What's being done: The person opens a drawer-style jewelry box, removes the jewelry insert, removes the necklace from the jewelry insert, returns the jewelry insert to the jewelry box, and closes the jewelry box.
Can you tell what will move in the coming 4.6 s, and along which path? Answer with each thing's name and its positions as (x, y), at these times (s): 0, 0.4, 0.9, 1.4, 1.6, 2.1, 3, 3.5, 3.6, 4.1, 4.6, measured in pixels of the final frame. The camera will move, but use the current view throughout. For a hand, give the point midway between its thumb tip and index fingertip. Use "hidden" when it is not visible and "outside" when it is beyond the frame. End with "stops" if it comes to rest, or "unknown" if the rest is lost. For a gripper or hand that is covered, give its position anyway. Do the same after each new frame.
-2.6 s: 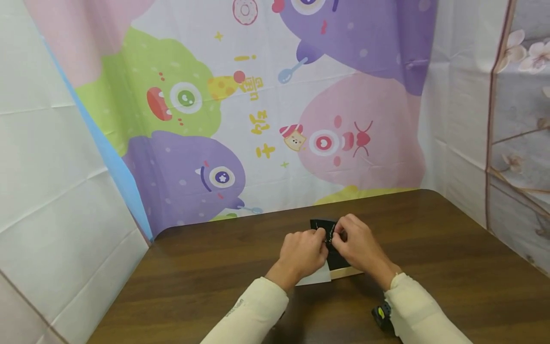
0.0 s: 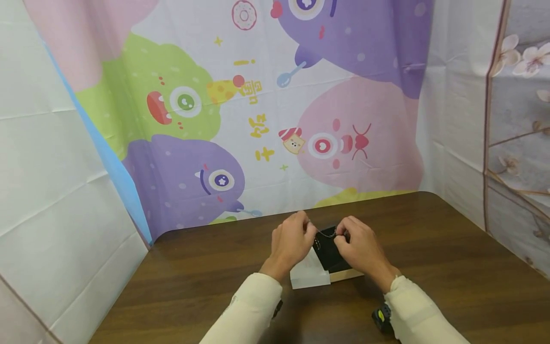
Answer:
thin silver necklace: (321, 236) (320, 235) (315, 226) (315, 223) stops
left hand: (305, 225) (305, 222) (303, 216) (305, 213) (305, 211) (306, 211) (307, 210) (311, 208) (312, 207) (312, 205) (309, 204)

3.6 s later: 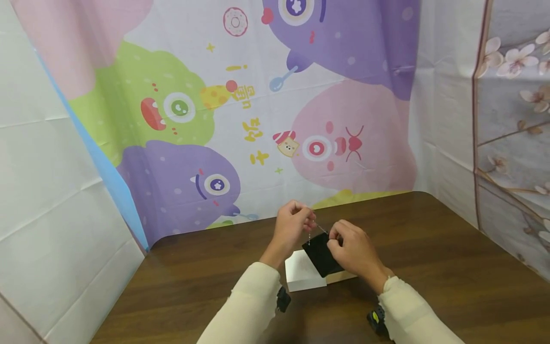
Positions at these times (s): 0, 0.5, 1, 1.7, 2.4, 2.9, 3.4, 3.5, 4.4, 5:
thin silver necklace: (312, 226) (312, 224) (310, 224) (306, 223) (299, 233) (299, 233) (299, 235) (300, 235) (291, 237) (279, 240)
left hand: (307, 210) (307, 207) (303, 206) (299, 207) (295, 206) (298, 205) (298, 208) (298, 208) (285, 206) (265, 205)

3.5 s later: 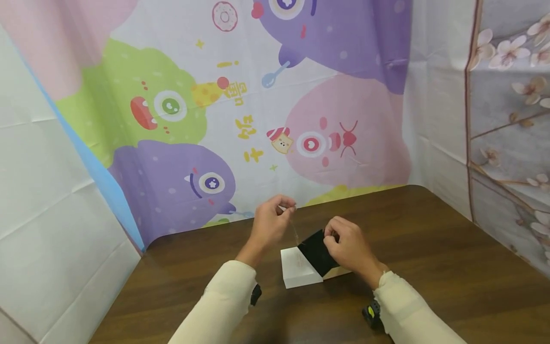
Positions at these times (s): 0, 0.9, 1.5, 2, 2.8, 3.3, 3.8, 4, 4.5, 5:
thin silver necklace: (295, 232) (286, 235) (274, 237) (255, 235) (245, 244) (243, 246) (246, 253) (247, 255) (247, 263) (251, 270)
left hand: (292, 206) (280, 204) (260, 203) (248, 206) (238, 209) (236, 212) (238, 216) (240, 218) (242, 224) (245, 231)

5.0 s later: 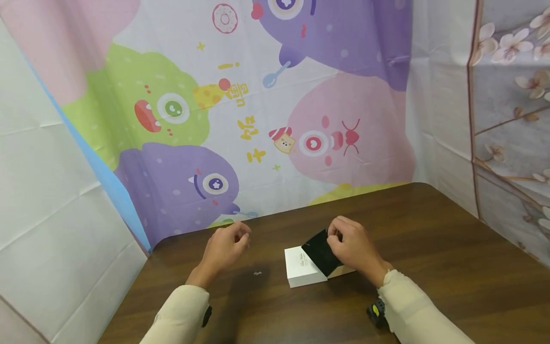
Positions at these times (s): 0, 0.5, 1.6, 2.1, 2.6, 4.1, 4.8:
left hand: (249, 231) (250, 241) (249, 249) (258, 249) (267, 247) (296, 235) (298, 240)

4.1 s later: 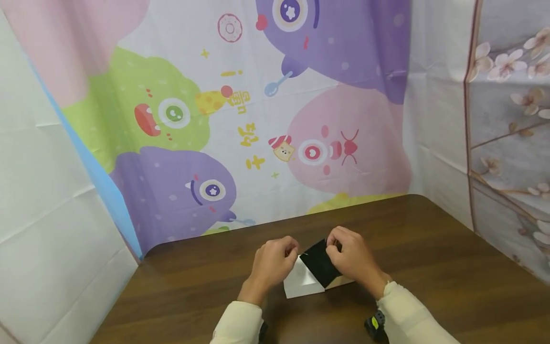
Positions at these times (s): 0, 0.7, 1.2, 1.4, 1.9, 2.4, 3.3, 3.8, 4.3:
black velvet jewelry insert: (321, 263) (321, 262) (324, 256) (323, 256) (330, 250) (332, 249) (334, 255) (334, 258) (334, 260)
left hand: (294, 245) (296, 250) (301, 256) (302, 259) (303, 272) stops
right hand: (325, 243) (326, 243) (329, 238) (328, 237) (336, 233) (336, 233) (333, 239) stops

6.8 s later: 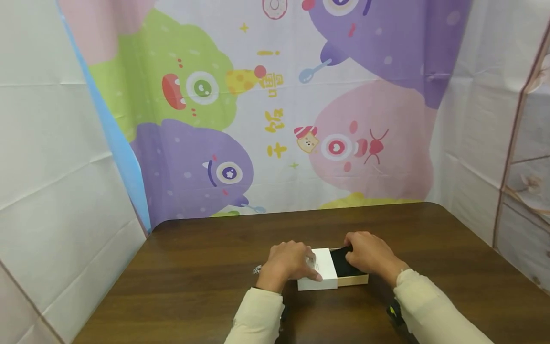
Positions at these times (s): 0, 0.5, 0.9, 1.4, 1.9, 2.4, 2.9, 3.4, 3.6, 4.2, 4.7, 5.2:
right hand: (341, 247) (342, 250) (340, 252) (338, 249) (334, 241) (337, 242) (339, 243) (341, 245) (341, 243) (349, 244) (348, 247) (351, 257)

